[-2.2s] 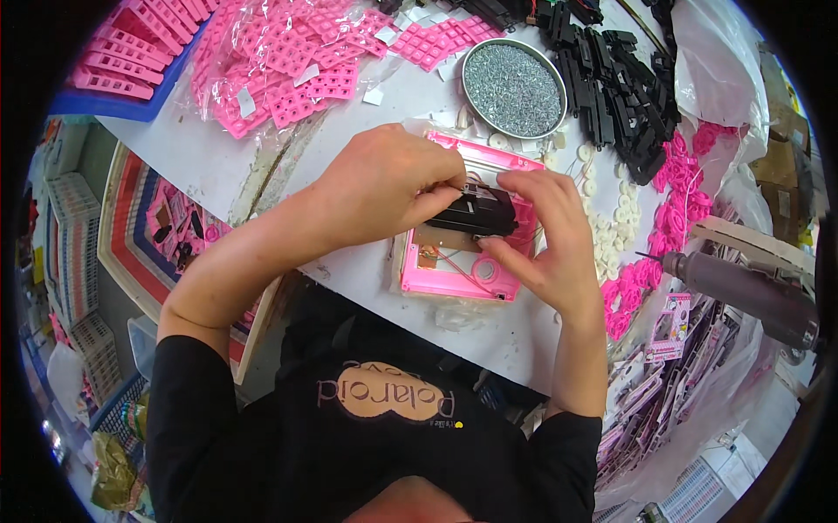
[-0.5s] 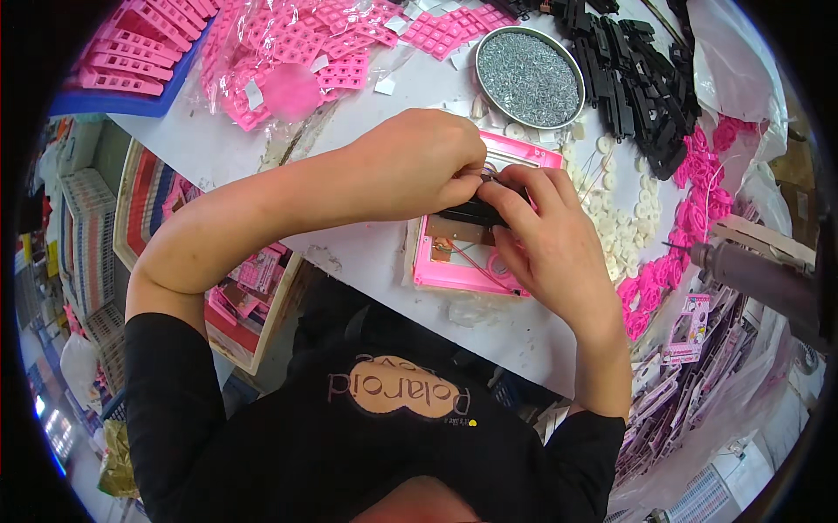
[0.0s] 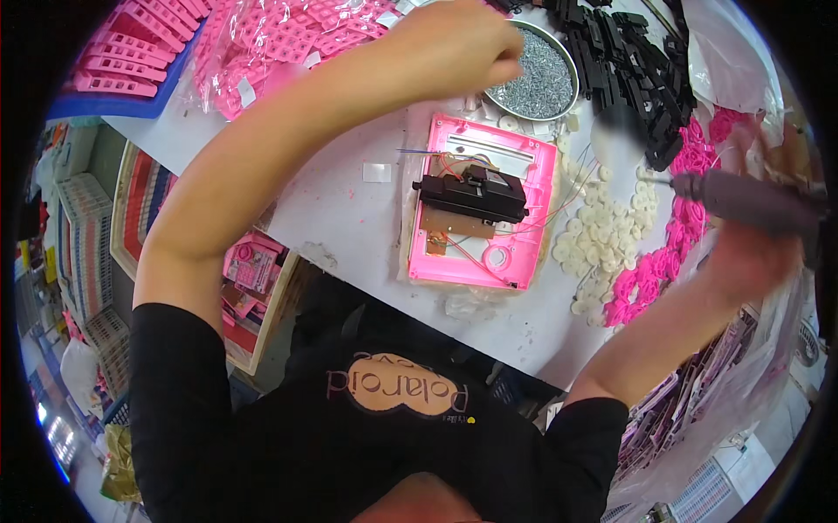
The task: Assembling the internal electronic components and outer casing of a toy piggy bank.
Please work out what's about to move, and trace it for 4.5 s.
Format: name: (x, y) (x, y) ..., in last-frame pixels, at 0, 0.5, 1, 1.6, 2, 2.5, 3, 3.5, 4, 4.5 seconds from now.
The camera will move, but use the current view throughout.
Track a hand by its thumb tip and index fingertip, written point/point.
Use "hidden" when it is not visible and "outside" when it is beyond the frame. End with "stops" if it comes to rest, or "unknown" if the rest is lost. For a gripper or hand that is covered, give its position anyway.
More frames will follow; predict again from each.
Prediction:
grey electric screwdriver: (750, 201) (722, 158) (670, 346) (665, 333) (650, 273) (643, 264) (659, 256) (666, 241) (750, 208) (750, 208)
left hand: (501, 84)/(488, 81) (533, 81)/(515, 71) (469, 242)/(479, 234) (465, 235)/(466, 196) (454, 223)/(460, 175) (458, 228)/(460, 180) (459, 228)/(459, 189) (458, 231)/(455, 196) (454, 235)/(458, 188) (457, 233)/(460, 188)
right hand: (788, 209)/(789, 173) (708, 133)/(693, 74) (653, 430)/(712, 344) (630, 380)/(664, 293) (583, 270)/(591, 167) (529, 249)/(551, 162) (483, 199)/(504, 138) (469, 208)/(486, 133) (525, 237)/(564, 158) (508, 231)/(514, 182)

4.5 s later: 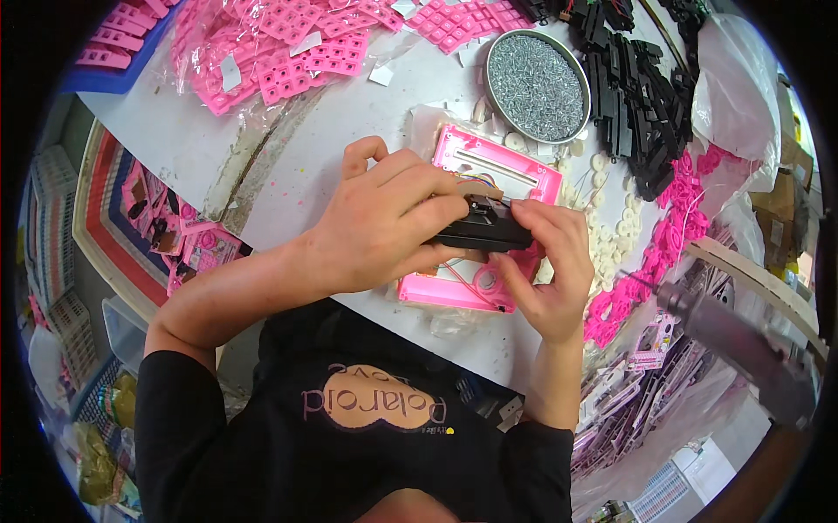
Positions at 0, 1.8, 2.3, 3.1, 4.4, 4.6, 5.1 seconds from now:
black plastic motor mechanism: (482, 226) (473, 232) (467, 233) (465, 231) (496, 167) (496, 164) (535, 178)
left hand: (449, 253)/(462, 210) (457, 205)/(467, 192) (458, 194)/(451, 188) (425, 180)/(452, 173) (440, 195)/(473, 159) (440, 191)/(475, 155) (538, 97)/(526, 80)
right hand: (500, 253)/(518, 208) (494, 255)/(507, 212) (494, 257)/(504, 212) (492, 257)/(505, 214) (511, 194)/(529, 169) (515, 196)/(531, 161) (756, 341)/(784, 278)

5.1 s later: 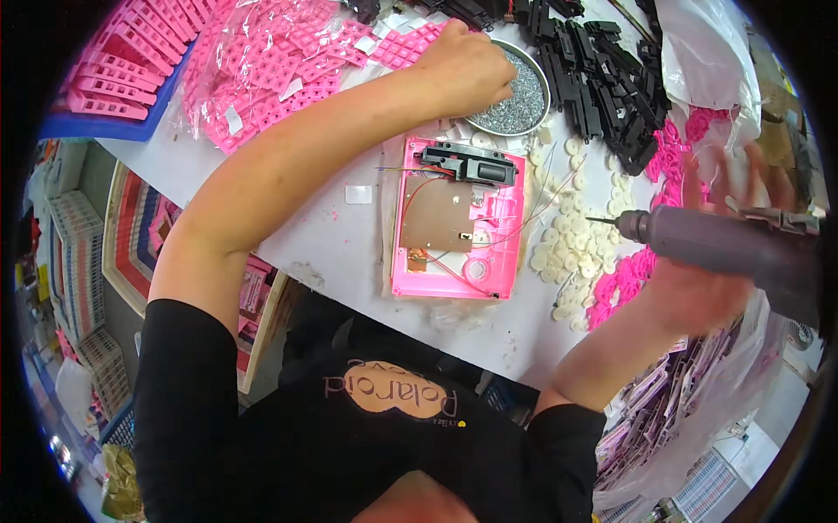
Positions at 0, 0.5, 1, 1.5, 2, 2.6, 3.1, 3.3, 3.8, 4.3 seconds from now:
black plastic motor mechanism: (467, 163) (467, 163) (467, 163) (489, 172) (307, 134) hidden hidden hidden hidden hidden
pink panel with fitted circuit board: (458, 218) (458, 218) (458, 218) (458, 218) (372, 203) hidden hidden hidden hidden hidden
grey electric screwdriver: (724, 245) (708, 284) (686, 273) (649, 163) (682, 87) stops
bright pink round knob: hidden hidden hidden hidden hidden (547, 270) (475, 244) (479, 233) (477, 241) (477, 241)
left hand: (505, 98)/(492, 85) (488, 191)/(489, 183) (488, 217)/(491, 193) (470, 191)/(478, 162) (299, 176)/(310, 140) (447, 280)/(466, 232) (445, 287)/(445, 255) (448, 297)/(466, 257) unknown
right hand: (755, 275)/(770, 199) (690, 271)/(707, 165) (641, 255)/(665, 176) (547, 127)/(561, 122) (672, 175)/(682, 153) (575, 252)/(575, 222) (497, 235)/(505, 234) (495, 227)/(505, 217) (586, 233)/(602, 208) (617, 185)/(671, 134)

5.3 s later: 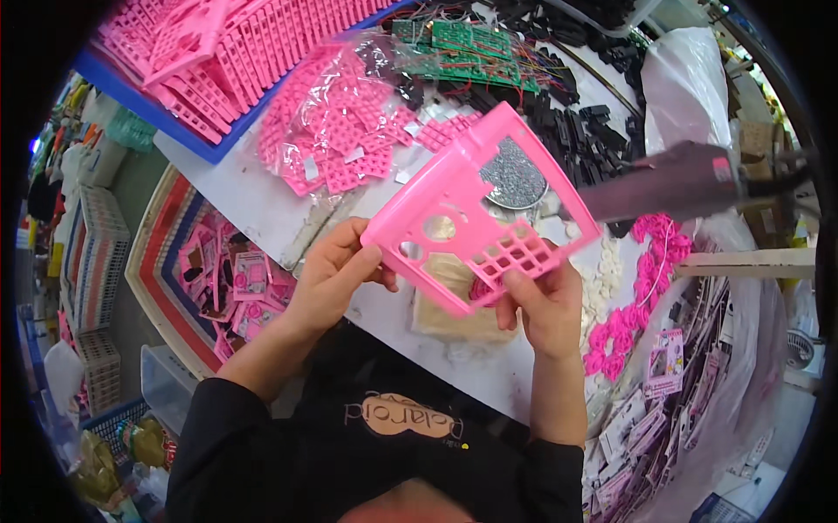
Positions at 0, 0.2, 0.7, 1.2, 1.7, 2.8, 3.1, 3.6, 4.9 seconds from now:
pink panel with keypad holes: (478, 212) (462, 236) (514, 257) (404, 208) (444, 251) (458, 257) (469, 258) (446, 270) (449, 244)
Hello Kitty printed faceplate card: (665, 362) (665, 362) (665, 362) (660, 361) (552, 317) (431, 264) (424, 264) (428, 280) (437, 253)
left hand: (375, 246)/(391, 237) (362, 247)/(374, 243) (417, 202)/(450, 192) (357, 209)/(347, 153) (384, 277)/(399, 242) (404, 268)/(368, 195) (401, 276)/(371, 203) (402, 283)/(385, 217) (374, 232)/(386, 251)
right hand: (507, 274)/(504, 240) (503, 299)/(496, 253) (528, 317)/(540, 272) (670, 368)/(684, 367) (584, 365)/(587, 353) (463, 300)/(485, 253) (460, 300)/(484, 247) (453, 314)/(471, 251) (451, 325)/(455, 293)

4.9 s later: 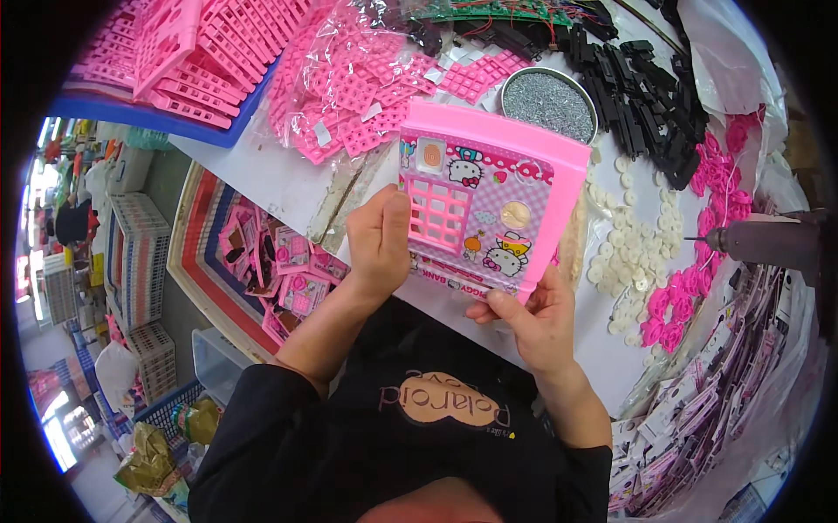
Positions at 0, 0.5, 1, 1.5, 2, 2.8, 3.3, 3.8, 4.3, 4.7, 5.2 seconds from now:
grey electric screwdriver: (769, 243) (769, 243) (769, 243) (769, 243) (769, 243) (769, 243) (769, 243) (698, 261) (667, 310) (667, 294) (646, 247)
pink panel with keypad holes: (487, 201) (519, 215) (521, 234) stops
small white plastic disc: hidden hidden hidden (638, 177) (539, 271) (538, 248) stops
left hand: (398, 195)/(417, 214) (461, 242)/(472, 231) (461, 298)/(496, 278) (485, 298)/(514, 263) (526, 278)/(521, 274) (492, 231)/(497, 223) (548, 113)/(538, 112) (551, 211)/(553, 206) (520, 285)/(526, 277) (530, 274)/(531, 248) (525, 273)/(535, 250)
right hand: (494, 294)/(499, 256) (595, 225)/(589, 196) (561, 274)/(562, 239) (630, 181)/(637, 177) (542, 276)/(543, 257) (550, 247)/(556, 241) (729, 262)/(760, 248) (682, 258)/(690, 197) (625, 331)/(658, 287) (605, 270)/(634, 249) (569, 245)/(589, 222)

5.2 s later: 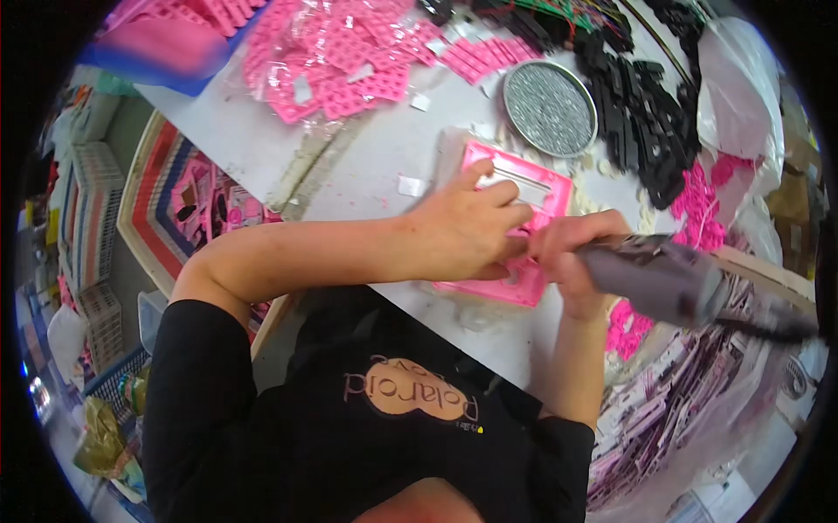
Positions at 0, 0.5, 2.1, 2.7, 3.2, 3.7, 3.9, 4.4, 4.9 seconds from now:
grey electric screwdriver: (635, 271) (716, 287) (765, 261) stops
pink button keypad: (461, 59) (475, 63) (479, 214) stops
brown and green circuit board with wires: hidden hidden hidden outside hidden (466, 148) (448, 189) (426, 170) (426, 212)
left hand: (498, 268)/(511, 247) (468, 57)/(481, 46) (461, 63)/(471, 47) outside outside (414, 169)/(426, 109) (397, 195)/(427, 178) (386, 165)/(430, 148) (389, 208)/(419, 191)
right hand: (558, 253)/(582, 233) (690, 268)/(712, 219) (430, 305)/(469, 215) (432, 300)/(464, 217) (454, 294)/(486, 213) (520, 168)/(512, 150) (522, 176)/(498, 181) (542, 190)/(506, 184) (482, 260)/(465, 293)

